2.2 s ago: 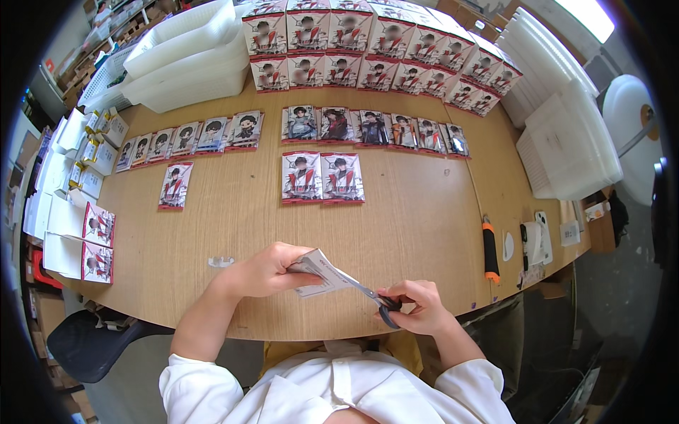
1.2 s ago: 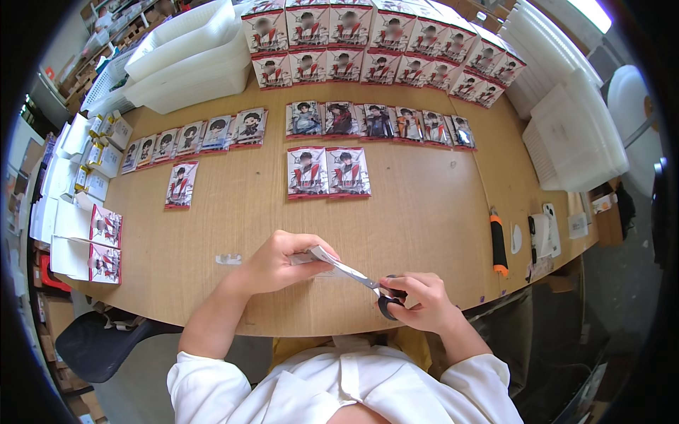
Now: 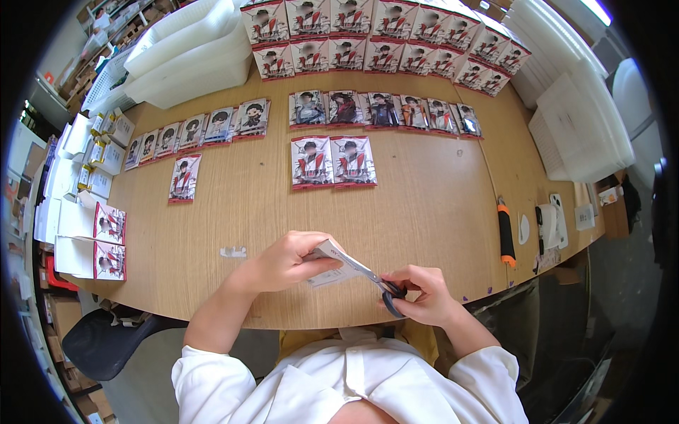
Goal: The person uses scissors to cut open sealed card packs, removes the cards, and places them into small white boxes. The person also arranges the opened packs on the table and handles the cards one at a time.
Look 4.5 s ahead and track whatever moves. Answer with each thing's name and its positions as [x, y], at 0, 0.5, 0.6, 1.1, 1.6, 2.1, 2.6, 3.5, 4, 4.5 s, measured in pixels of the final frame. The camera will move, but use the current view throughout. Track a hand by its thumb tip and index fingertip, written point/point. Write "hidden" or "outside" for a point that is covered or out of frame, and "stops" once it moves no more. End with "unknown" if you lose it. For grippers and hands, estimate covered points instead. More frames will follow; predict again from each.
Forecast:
red and white card pack: [332, 263] [334, 264] [334, 265] [337, 267] [338, 268] [340, 270] [341, 271] [345, 274] [339, 260] [340, 263]
left hand: [333, 267]/[339, 261] [337, 269]/[343, 263] [337, 269]/[343, 264] [339, 271]/[345, 266] [341, 274]/[347, 268] [344, 278]/[351, 268] [344, 276]/[351, 270] [348, 282]/[354, 274] [338, 268]/[339, 256] [333, 270]/[338, 259]
right hand: [388, 298]/[384, 281] [391, 296]/[387, 279] [389, 298]/[386, 280] [388, 298]/[387, 282] [388, 299]/[386, 281] [389, 300]/[387, 283] [390, 303]/[387, 285] [390, 312]/[390, 290] [395, 308]/[396, 292] [398, 298]/[390, 278]

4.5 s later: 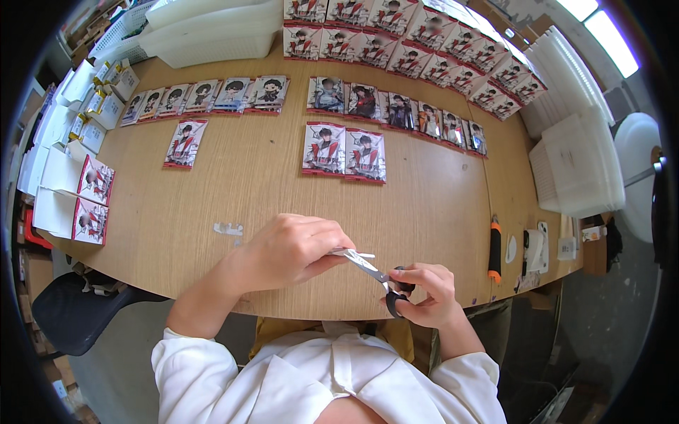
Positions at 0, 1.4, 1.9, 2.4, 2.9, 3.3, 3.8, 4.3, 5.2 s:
black-handled scissors: [385, 281] [475, 239] stops
red and white card pack: [346, 255] [316, 217] [334, 243] [334, 265] [335, 265] [328, 259] [320, 219] [327, 227] [307, 181]
dark character card: hidden hidden [333, 245] [343, 248] [352, 250] [359, 251] [355, 214] [349, 228] [330, 219]
left hand: [337, 262]/[345, 251] [285, 166]/[347, 181] [312, 281]/[356, 227] [328, 298]/[367, 248] [337, 296]/[371, 251] [330, 298]/[362, 246] [337, 248]/[337, 188] [329, 247]/[345, 199] [301, 179]/[322, 169]
right hand: [394, 297]/[391, 276] [477, 250]/[484, 242] [387, 262]/[383, 250] [362, 274]/[364, 266] [370, 278]/[369, 269] [377, 273]/[372, 263] [397, 202]/[392, 183] [356, 216]/[346, 215] [352, 216]/[344, 217]

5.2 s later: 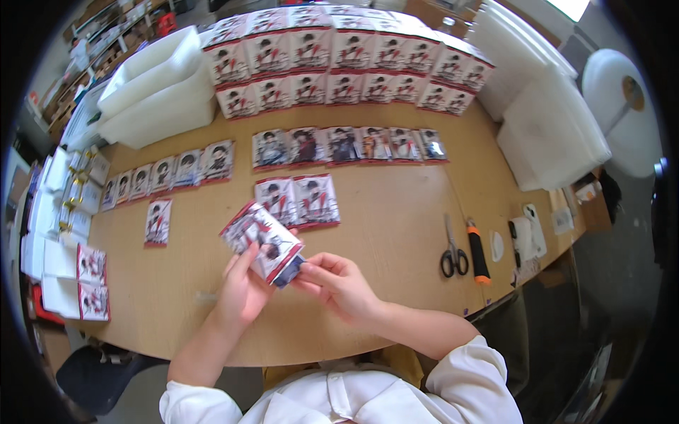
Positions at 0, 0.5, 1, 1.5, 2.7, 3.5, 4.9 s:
red and white card pack: [261, 241] [255, 237] [250, 234] [247, 234] [243, 239] [273, 267] [313, 282]
dark character card: [289, 271] [283, 277] [280, 275] [278, 277] [278, 282] [285, 258] [315, 282]
left hand: [253, 241]/[274, 226] [226, 224]/[253, 209] [216, 220]/[245, 204] [214, 221]/[242, 203] [201, 227]/[240, 207] [255, 243]/[289, 235] [302, 293]/[312, 266]
right hand: [309, 265]/[302, 267] [305, 281]/[303, 284] [304, 286]/[303, 288] [303, 288]/[297, 287] [303, 291]/[289, 279] [311, 278]/[300, 260] [331, 312]/[302, 255]

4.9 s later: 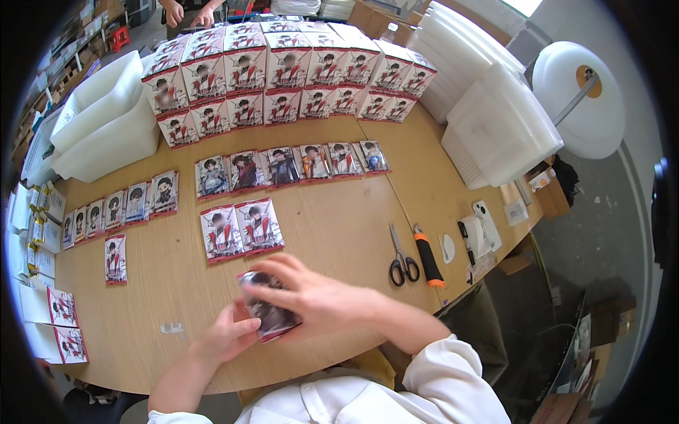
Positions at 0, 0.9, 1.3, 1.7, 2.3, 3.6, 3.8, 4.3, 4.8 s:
red and white card pack: [268, 306] [399, 158] stops
dark character card: [271, 305] [399, 158] stops
empty white and red card box: [58, 343] [58, 343] [58, 343] [58, 343] [58, 343] [58, 343] [59, 337] [54, 332] [348, 343]
empty white and red card box: [50, 306] [50, 306] [50, 306] [50, 306] [50, 306] [50, 306] [50, 306] [48, 301] [298, 324]
left hand: [258, 319]/[266, 290] [263, 313]/[273, 283] [263, 312]/[273, 284] [266, 315]/[275, 286] [280, 322]/[284, 291] [70, 323]/[57, 317] [63, 313]/[53, 299] [49, 312]/[51, 314] [302, 374]/[316, 367]
right hand: [289, 334]/[252, 283] [406, 182]/[390, 146] [411, 178]/[394, 140] [416, 178]/[391, 142] [403, 191]/[391, 156] [402, 353]/[399, 352] [405, 358]/[402, 356] [370, 347]/[363, 345] [348, 374]/[418, 325]

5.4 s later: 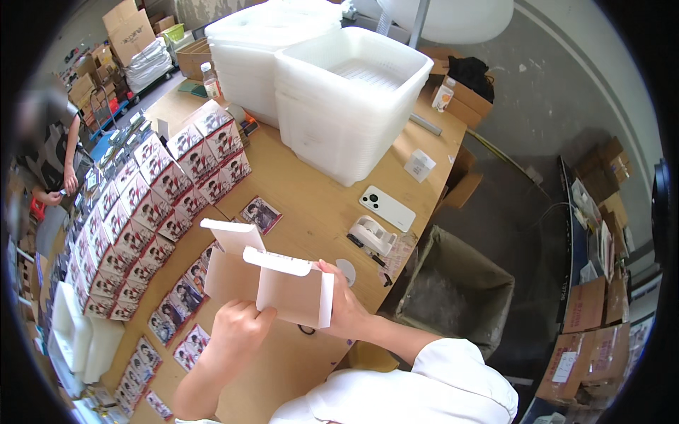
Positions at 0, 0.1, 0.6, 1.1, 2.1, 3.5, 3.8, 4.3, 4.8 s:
empty white and red card box: [295, 294] [293, 293] [352, 276] [465, 189] [400, 166] stops
empty white and red card box: [233, 270] [233, 269] [298, 239] [434, 160] [417, 132] stops
small clear plastic box: [419, 164] [419, 164] [419, 164] [475, 176] [428, 166] hidden [421, 170] stops
white and red card box: [220, 132] [220, 132] [220, 132] [220, 132] [220, 132] [229, 140] [265, 339] [271, 345] [275, 351]
left hand: [267, 324]/[268, 321] [268, 324]/[267, 320] [335, 308]/[337, 301] [432, 207]/[432, 208] [417, 216]/[422, 201] [237, 362]/[224, 353] [271, 349]/[248, 336] [280, 365]/[258, 347] [278, 360]/[261, 344]
right hand: [309, 320]/[319, 265] [313, 322]/[321, 261] [415, 190]/[433, 172] [472, 189]/[484, 181] [428, 178]/[436, 165] [244, 147]/[219, 115] [274, 349]/[248, 310] [282, 363]/[250, 340] [283, 359]/[248, 337]

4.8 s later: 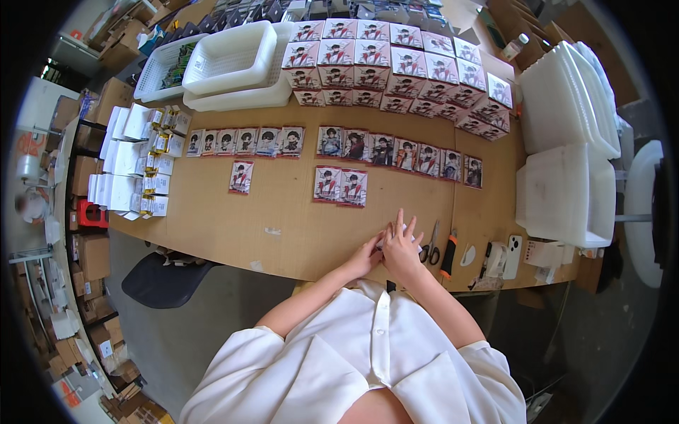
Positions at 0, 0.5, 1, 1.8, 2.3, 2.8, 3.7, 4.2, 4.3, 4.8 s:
white and red card box: [386, 243] [392, 243] [408, 244] [406, 245] [410, 246] [408, 244] [409, 243] [400, 248] [403, 249] [419, 238]
stack of sealed card packs: hidden hidden hidden [400, 247] [406, 248] [401, 246] [403, 245] [397, 252] [399, 253] [401, 263]
left hand: [383, 251]/[385, 230] [384, 253]/[389, 231] [395, 253]/[399, 224] [374, 237]/[377, 238] [393, 254]/[404, 241] [391, 254]/[403, 229] [394, 243]/[404, 225] [384, 264]/[397, 217] [388, 261]/[406, 222] [390, 288]/[405, 238]
right hand: [390, 255]/[393, 222] [395, 258]/[398, 226] [429, 233]/[443, 217] [418, 266]/[437, 241] [417, 265]/[436, 244] [412, 250]/[415, 244] [414, 249]/[419, 238] [409, 255]/[414, 244] [408, 259]/[415, 249] [411, 278]/[416, 263]

